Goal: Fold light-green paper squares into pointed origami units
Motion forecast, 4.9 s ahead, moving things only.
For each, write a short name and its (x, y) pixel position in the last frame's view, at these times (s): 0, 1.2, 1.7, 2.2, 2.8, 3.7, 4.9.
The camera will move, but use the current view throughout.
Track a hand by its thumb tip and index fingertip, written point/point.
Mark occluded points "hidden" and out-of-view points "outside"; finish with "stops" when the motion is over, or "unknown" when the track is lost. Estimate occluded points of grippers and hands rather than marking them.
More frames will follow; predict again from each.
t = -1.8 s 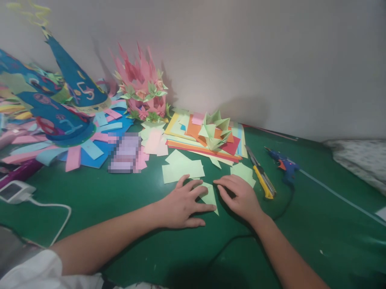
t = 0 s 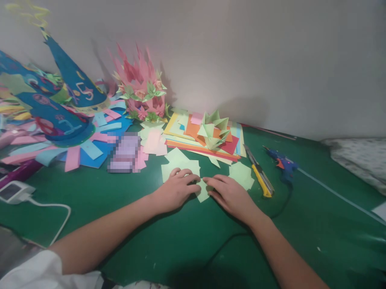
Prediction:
right hand: (210, 190)/(204, 183) (205, 200)/(206, 194) (201, 204)/(204, 197) (203, 200)/(202, 198) (209, 199)/(199, 196) (206, 189)/(208, 194) (207, 188)/(208, 190)

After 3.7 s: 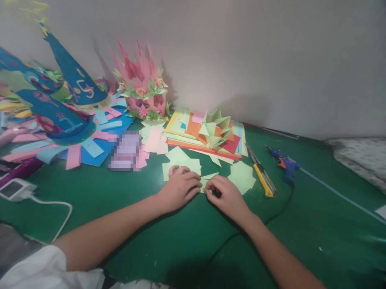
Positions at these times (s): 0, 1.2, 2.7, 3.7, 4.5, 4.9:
left hand: (200, 188)/(201, 188) (201, 189)/(200, 192) (199, 193)/(200, 196) (193, 192)/(196, 197) (203, 191)/(200, 193) (202, 188)/(203, 190)
right hand: (207, 188)/(209, 193) (207, 187)/(209, 189) (213, 197)/(207, 199) (212, 197)/(205, 196) (210, 191)/(209, 190) (210, 186)/(209, 190)

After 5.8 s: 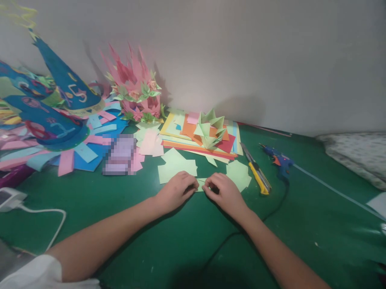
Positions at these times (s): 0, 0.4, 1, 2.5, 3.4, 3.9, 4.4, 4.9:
light-green folded origami paper: (201, 185) (201, 184) (200, 185) (201, 185) (203, 188) (204, 189) (204, 192) (204, 193)
left hand: (195, 188)/(197, 191) (194, 188)/(198, 191) (192, 190)/(196, 196) (190, 193)/(195, 198) (198, 198)/(199, 195) (197, 198)/(201, 195) stops
right hand: (204, 185)/(208, 190) (205, 186)/(208, 190) (205, 185)/(209, 190) (207, 185)/(207, 187) (207, 186)/(208, 187) (206, 185)/(203, 183) (205, 183)/(202, 180) (205, 185)/(202, 187)

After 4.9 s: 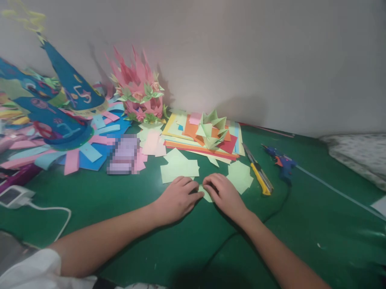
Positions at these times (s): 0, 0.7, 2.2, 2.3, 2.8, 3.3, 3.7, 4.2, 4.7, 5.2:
right hand: (206, 185)/(204, 187) (207, 191)/(200, 192) (209, 193)/(204, 197) (209, 193)/(203, 196) (209, 193)/(204, 196) (213, 193)/(205, 194) (212, 192)/(205, 192) (213, 191)/(207, 191) (207, 190)/(204, 191) (208, 190)/(206, 191)

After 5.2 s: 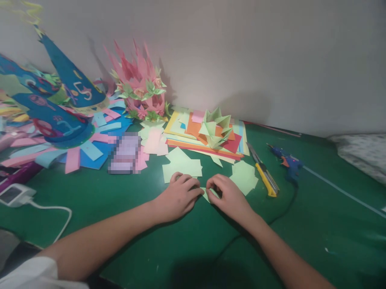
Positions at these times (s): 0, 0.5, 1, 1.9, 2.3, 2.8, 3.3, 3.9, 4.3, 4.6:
light-green folded origami paper: (206, 194) (207, 196) (204, 195) (203, 195) (202, 195) (200, 193) (201, 194) (201, 187) (203, 186) (196, 187)
left hand: (196, 196)/(204, 194) (197, 195)/(204, 195) (197, 193)/(200, 194) (197, 192)/(198, 193) (194, 188)/(193, 191) (196, 186)/(192, 188) (196, 186)/(193, 188) (200, 178)/(195, 178) (197, 177)/(194, 174) (196, 176)/(193, 175)
right hand: (210, 189)/(209, 191) (209, 189)/(208, 193) (207, 190)/(207, 195) (208, 195)/(202, 192) (210, 197)/(202, 192) (208, 197)/(204, 196) (201, 197)/(202, 194) (200, 190)/(199, 183) (203, 175)/(198, 179) (196, 178)/(198, 178)

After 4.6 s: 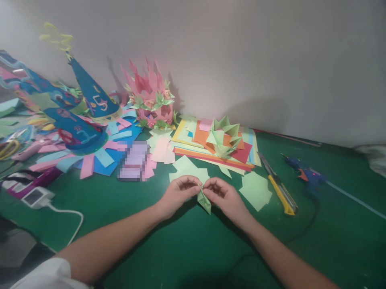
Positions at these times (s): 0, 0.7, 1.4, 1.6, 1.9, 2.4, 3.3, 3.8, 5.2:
light-green folded origami paper: (204, 199) (201, 208) (203, 208) (203, 208) (201, 209) (202, 207) (198, 202) (199, 194) (198, 197)
left hand: (204, 188)/(201, 186) (205, 192)/(197, 183) (204, 190)/(192, 183) (202, 188)/(189, 181) (201, 190)/(195, 185) (202, 188)/(188, 182) (201, 189)/(198, 185) (201, 184)/(192, 177) (201, 196)/(196, 190)
right hand: (204, 189)/(205, 189) (201, 196)/(208, 201) (202, 199)/(207, 201) (202, 197)/(205, 201) (201, 197)/(204, 201) (200, 198)/(204, 202) (201, 197)/(204, 203) (204, 193)/(207, 194) (204, 191)/(206, 195)

